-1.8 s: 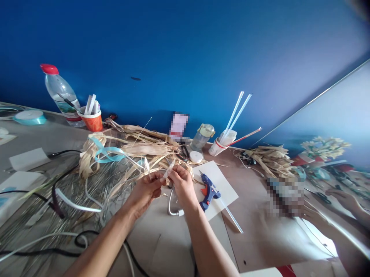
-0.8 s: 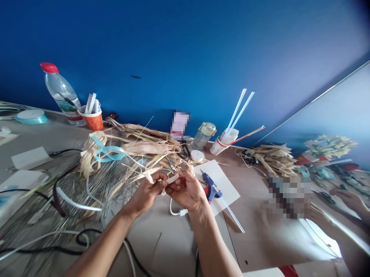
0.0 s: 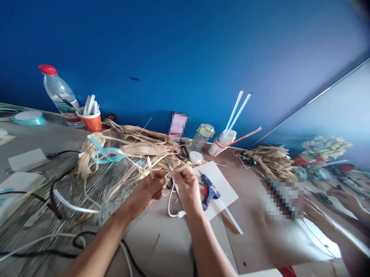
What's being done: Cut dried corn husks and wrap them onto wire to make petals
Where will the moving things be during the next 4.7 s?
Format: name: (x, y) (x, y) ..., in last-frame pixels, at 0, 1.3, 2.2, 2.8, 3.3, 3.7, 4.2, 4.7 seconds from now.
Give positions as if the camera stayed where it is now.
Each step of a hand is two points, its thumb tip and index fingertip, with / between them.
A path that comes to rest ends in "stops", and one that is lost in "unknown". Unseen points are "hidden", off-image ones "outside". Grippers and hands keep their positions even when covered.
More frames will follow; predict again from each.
small bunch of corn husk petals: (164, 175) (171, 173) (169, 171) (171, 171) (169, 172) (170, 172) (168, 173) (156, 161)
left hand: (166, 180)/(166, 179) (168, 184)/(169, 185) (168, 183)/(168, 181) (167, 184)/(165, 184) (168, 181)/(165, 183) (168, 182)/(168, 183) (164, 180)/(165, 182) (157, 172)/(154, 171)
right hand: (173, 172)/(173, 177) (170, 174)/(167, 176) (169, 174)/(167, 179) (167, 176)/(169, 183) (168, 176)/(170, 185) (169, 175)/(172, 185) (175, 170)/(173, 179) (183, 171)/(178, 170)

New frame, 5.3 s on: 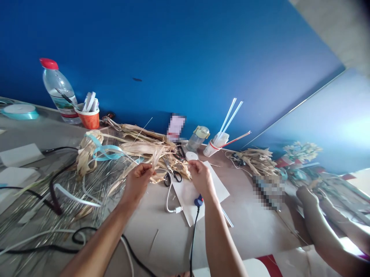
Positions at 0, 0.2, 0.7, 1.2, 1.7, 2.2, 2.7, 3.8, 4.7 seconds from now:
blue hot glue gun: (199, 199) (199, 199) (199, 199) (199, 199) (199, 199) (203, 186) (210, 179) (192, 174) (178, 178)
left hand: (155, 169)/(154, 170) (155, 169)/(154, 170) (155, 168)/(153, 168) (155, 168)/(153, 168) (154, 167)/(152, 168) (157, 168)/(154, 169) (157, 168)/(154, 169) (159, 170)/(156, 171) (163, 173)/(159, 174)
right hand: (189, 166)/(186, 163) (189, 166)/(186, 164) (180, 170)/(175, 170) (175, 173)/(170, 172) (186, 176)/(185, 171) (198, 190)/(209, 185) (211, 186)/(213, 188) (190, 184)/(184, 183) (172, 186)/(168, 185)

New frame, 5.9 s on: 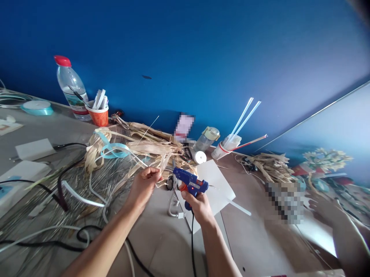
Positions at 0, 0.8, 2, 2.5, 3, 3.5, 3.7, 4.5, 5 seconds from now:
blue hot glue gun: (191, 183) (184, 186) (187, 185) (184, 186) (187, 185) (185, 186) (187, 185) (187, 186) (198, 178)
right hand: (182, 191)/(181, 189) (178, 192)/(181, 190) (181, 191)/(184, 193) (180, 192)/(183, 193) (181, 191)/(184, 195) (180, 193)/(182, 194) (181, 193)/(183, 194) (181, 193)/(182, 194) (203, 181)/(188, 186)

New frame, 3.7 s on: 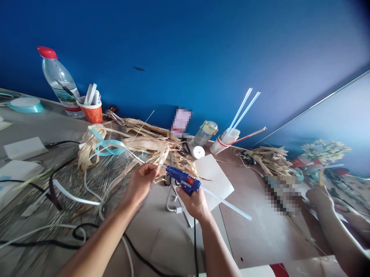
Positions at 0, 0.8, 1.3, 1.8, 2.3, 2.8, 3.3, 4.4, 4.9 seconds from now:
blue hot glue gun: (185, 181) (185, 182) (195, 173) (203, 182) (208, 192) (204, 193) stops
bundle of long dried corn husks: (147, 137) (147, 137) (147, 137) (147, 137) (147, 137) (147, 137) (147, 137) (147, 134) (142, 131)
right hand: (178, 188)/(180, 189) (178, 189)/(179, 190) (200, 176)/(185, 182) (207, 178)/(200, 190) (209, 188)/(207, 202) (203, 192)/(212, 210) (206, 181)/(204, 180) (191, 161)/(189, 162) (169, 140)/(170, 137)

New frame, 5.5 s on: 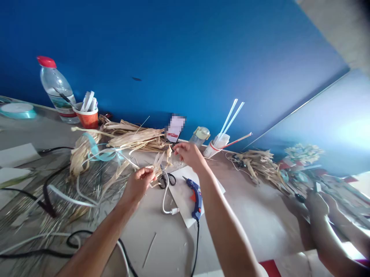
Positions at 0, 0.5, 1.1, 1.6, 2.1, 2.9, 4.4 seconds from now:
small bunch of corn husk petals: (157, 164) (160, 165) (164, 167) stops
left hand: (156, 172)/(156, 174) (160, 174)/(157, 175) (163, 177)/(161, 179) (161, 177)/(161, 178) (159, 176)/(160, 178) (157, 176)/(159, 177) (161, 175)/(163, 173)
right hand: (179, 150)/(174, 150) (163, 175)/(159, 174) (163, 176)/(163, 178) stops

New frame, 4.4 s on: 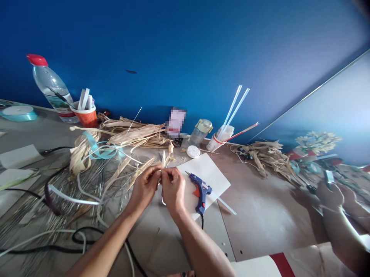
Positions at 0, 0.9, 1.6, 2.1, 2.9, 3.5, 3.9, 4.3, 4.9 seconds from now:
small bunch of corn husk petals: (164, 162) (166, 165) (169, 167) (169, 166) (166, 166) (168, 168) stops
left hand: (161, 171)/(163, 169) (160, 171)/(162, 176) (164, 173)/(165, 180) (162, 171)/(161, 178) (164, 176)/(161, 179) (164, 174)/(166, 181) (163, 173)/(168, 177) (167, 179)/(165, 173) (167, 185)/(167, 171)
right hand: (165, 172)/(161, 175) (180, 160)/(172, 164) (179, 161)/(177, 170) (184, 161)/(181, 167) (179, 166)/(179, 156) (174, 167)/(177, 156) (175, 167)/(179, 158) (176, 166)/(180, 159) (178, 165)/(181, 159)

